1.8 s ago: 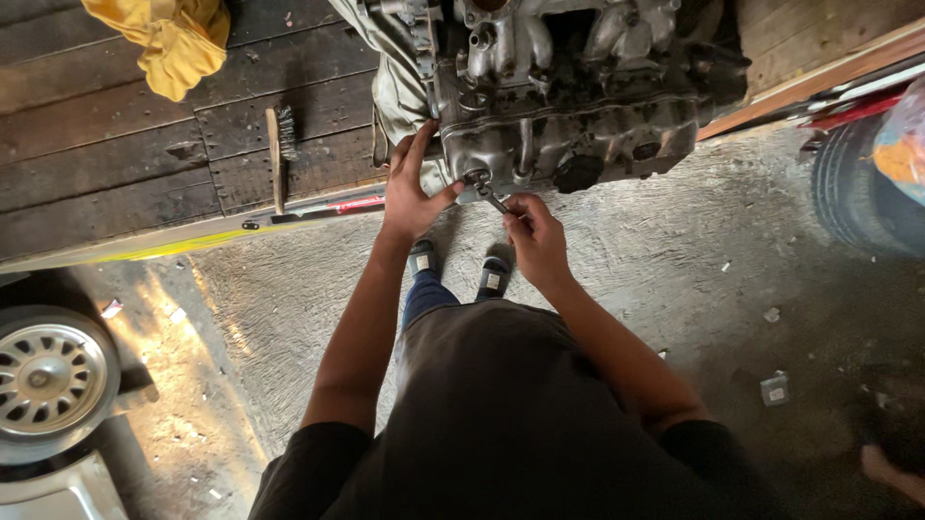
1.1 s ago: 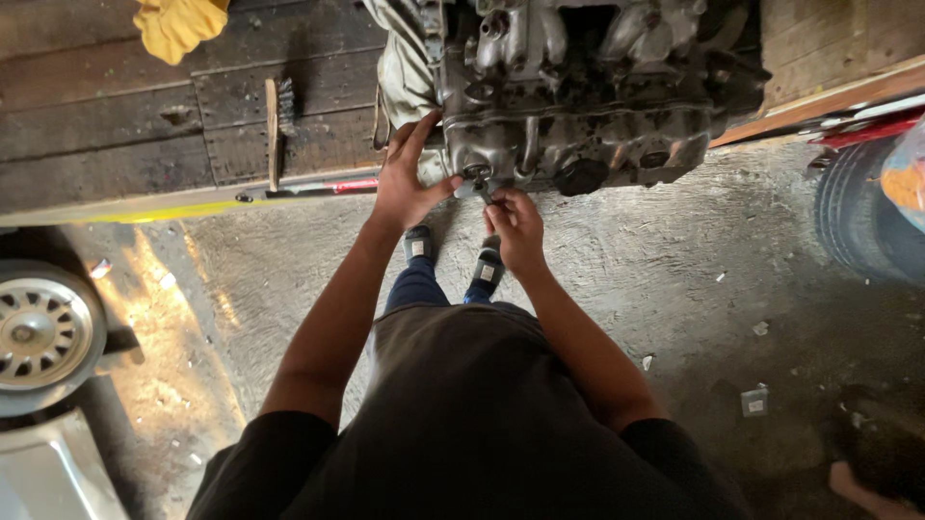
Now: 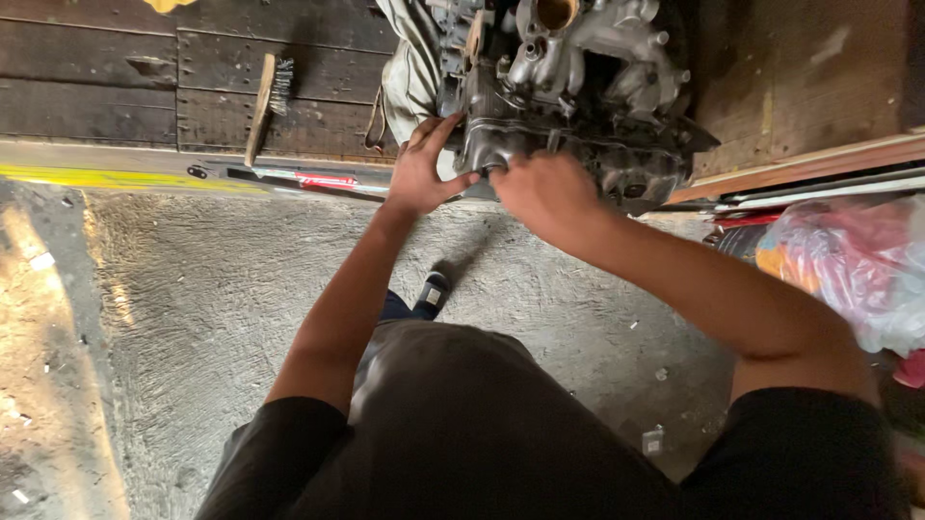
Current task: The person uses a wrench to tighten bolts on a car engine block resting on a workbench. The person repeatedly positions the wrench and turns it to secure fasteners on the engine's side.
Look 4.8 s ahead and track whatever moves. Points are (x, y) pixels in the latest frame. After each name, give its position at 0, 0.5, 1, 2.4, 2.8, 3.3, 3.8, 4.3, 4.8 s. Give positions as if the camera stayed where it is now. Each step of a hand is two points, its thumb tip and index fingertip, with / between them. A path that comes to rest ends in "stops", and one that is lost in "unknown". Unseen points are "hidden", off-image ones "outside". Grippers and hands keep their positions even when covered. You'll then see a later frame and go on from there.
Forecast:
metal wrench: (499, 169) (582, 194) (492, 220) (496, 211) (528, 176) (563, 185) (488, 216) (483, 214) (510, 205)
left hand: (475, 182)/(454, 112) (477, 184)/(453, 116) (474, 194)/(450, 126) (473, 190)/(452, 125) (475, 186)/(456, 121) (473, 184)/(453, 125) (469, 189)/(453, 132) stops
right hand: (520, 189)/(513, 181) (584, 183)/(581, 168) (496, 227)/(492, 218) (497, 220)/(493, 209) (540, 187)/(536, 189) (572, 199)/(570, 188) (492, 227)/(489, 223) (484, 219)/(481, 214) (514, 214)/(517, 211)

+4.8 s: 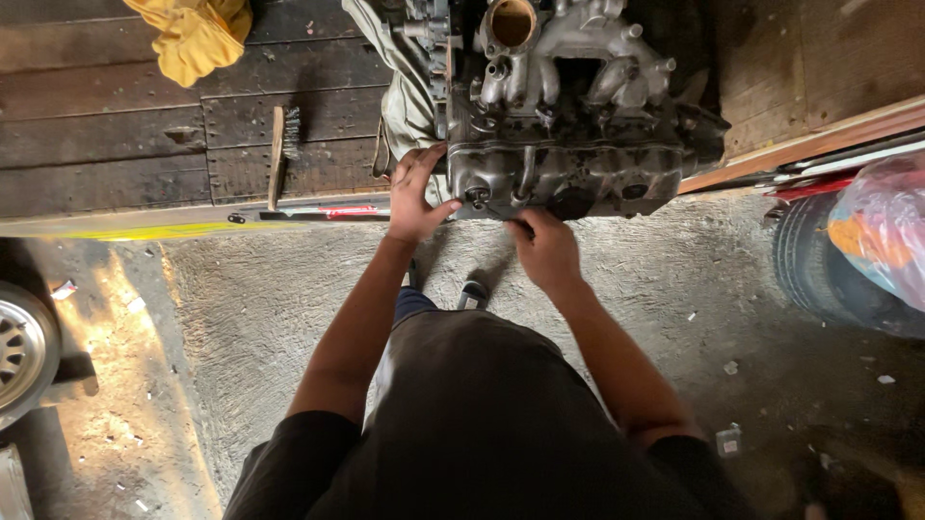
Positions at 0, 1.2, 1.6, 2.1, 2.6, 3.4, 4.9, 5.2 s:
metal wrench: (504, 217) (489, 231) (483, 228) (485, 228) (482, 228) (506, 203) (483, 221) (500, 214)
right hand: (509, 226)/(513, 222) (494, 241)/(488, 234) (486, 239)/(480, 231) (486, 232)/(481, 226) (485, 235)/(477, 229) (514, 208)/(516, 201) (483, 230)/(480, 227) (509, 228)/(511, 221)

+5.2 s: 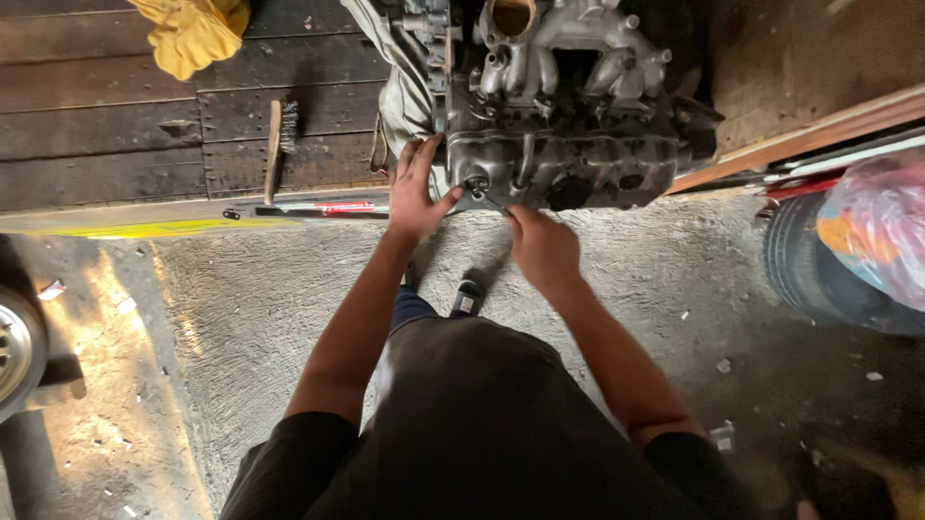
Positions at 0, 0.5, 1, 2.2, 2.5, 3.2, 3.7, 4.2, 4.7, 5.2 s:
metal wrench: (500, 207) (509, 182) (496, 225) (481, 222) (481, 221) (510, 193) (510, 233) (488, 228) (513, 212) (515, 188)
right hand: (509, 220)/(510, 214) (525, 181)/(528, 181) (498, 233)/(495, 227) (482, 231)/(481, 228) (483, 230)/(481, 225) (526, 192)/(523, 189) (512, 240)/(511, 236) (489, 235)/(487, 232) (510, 220)/(513, 214) (534, 198)/(531, 187)

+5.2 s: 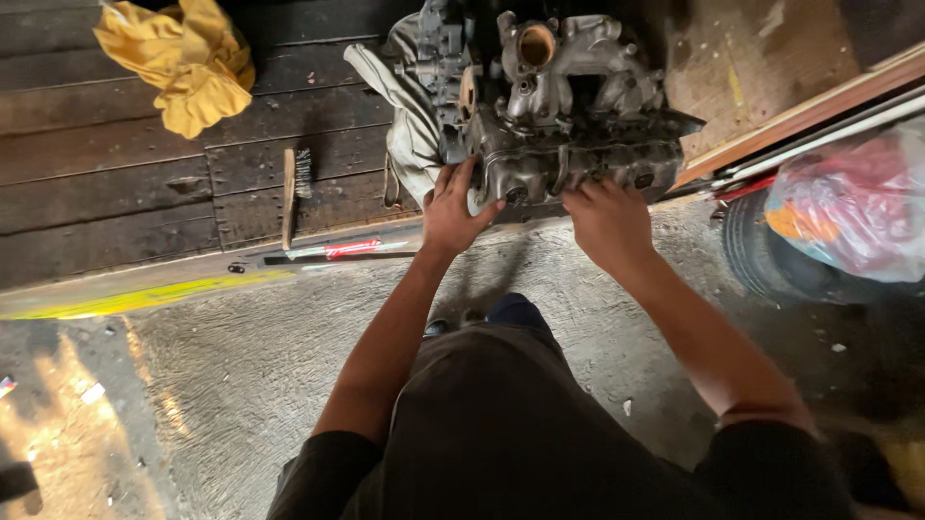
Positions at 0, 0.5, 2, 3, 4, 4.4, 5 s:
metal wrench: (554, 202) (535, 242) (522, 237) (542, 241) (517, 242) (542, 225) (563, 199)
right hand: (572, 209)/(567, 200) (541, 256)/(537, 250) (525, 244)/(520, 238) (550, 251)/(543, 246) (519, 247)/(515, 243) (551, 234)/(552, 226) (583, 198)/(576, 197)

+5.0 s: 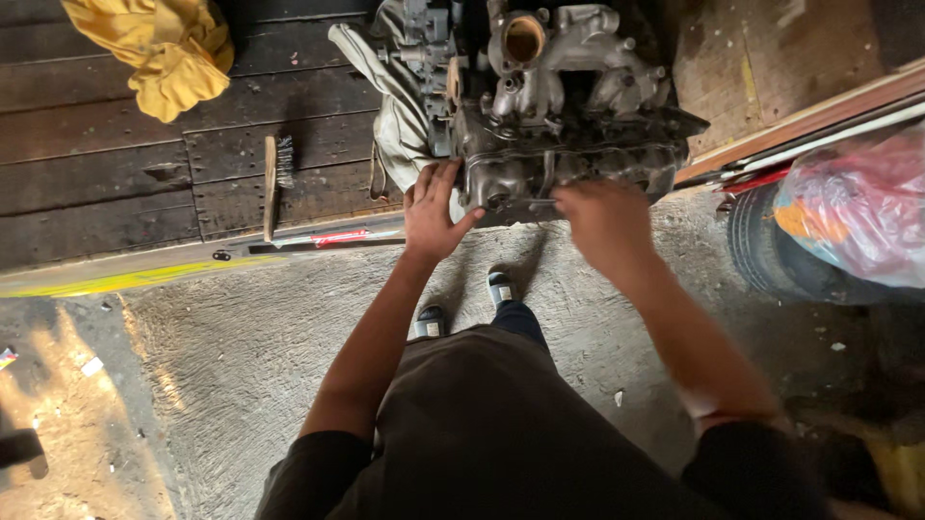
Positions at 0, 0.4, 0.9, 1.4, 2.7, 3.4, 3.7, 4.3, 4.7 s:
metal wrench: (542, 204) (522, 234) (500, 233) (527, 227) (511, 234) (501, 235) (507, 232) (510, 230) (536, 205)
right hand: (563, 203)/(556, 201) (527, 243)/(523, 239) (502, 243)/(500, 239) (529, 235)/(528, 231) (516, 244)/(516, 238) (502, 245)/(501, 241) (508, 240)/(508, 236) (509, 236)/(509, 229) (556, 212)/(547, 205)

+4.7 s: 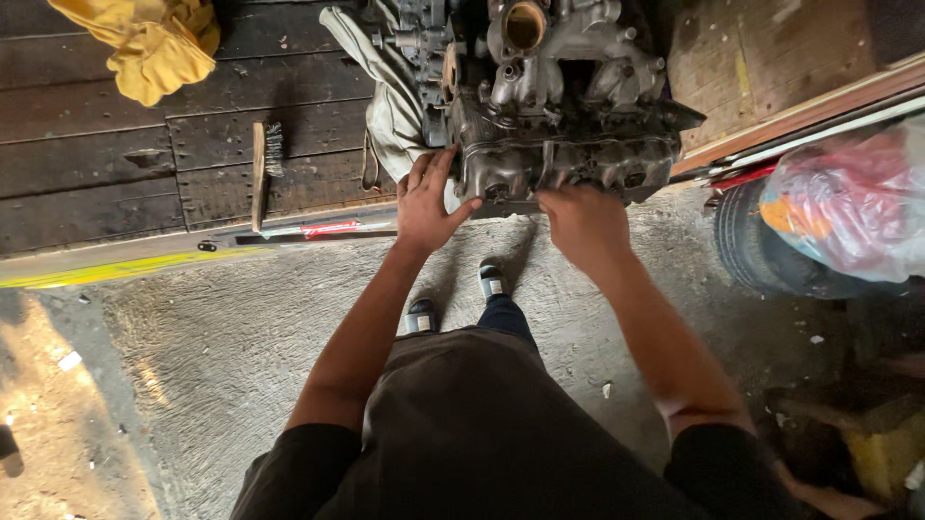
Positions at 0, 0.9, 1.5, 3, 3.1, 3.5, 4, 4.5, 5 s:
metal wrench: (529, 199) (513, 227) (500, 226) (499, 222) (498, 222) (523, 221) (541, 197) (511, 228) (497, 223)
right hand: (549, 206)/(540, 199) (517, 239)/(514, 232) (504, 236)/(499, 229) (500, 228)/(496, 220) (499, 229)/(495, 221) (518, 224)/(516, 215) (551, 201)/(554, 193) (514, 239)/(517, 239) (497, 233)/(495, 233)

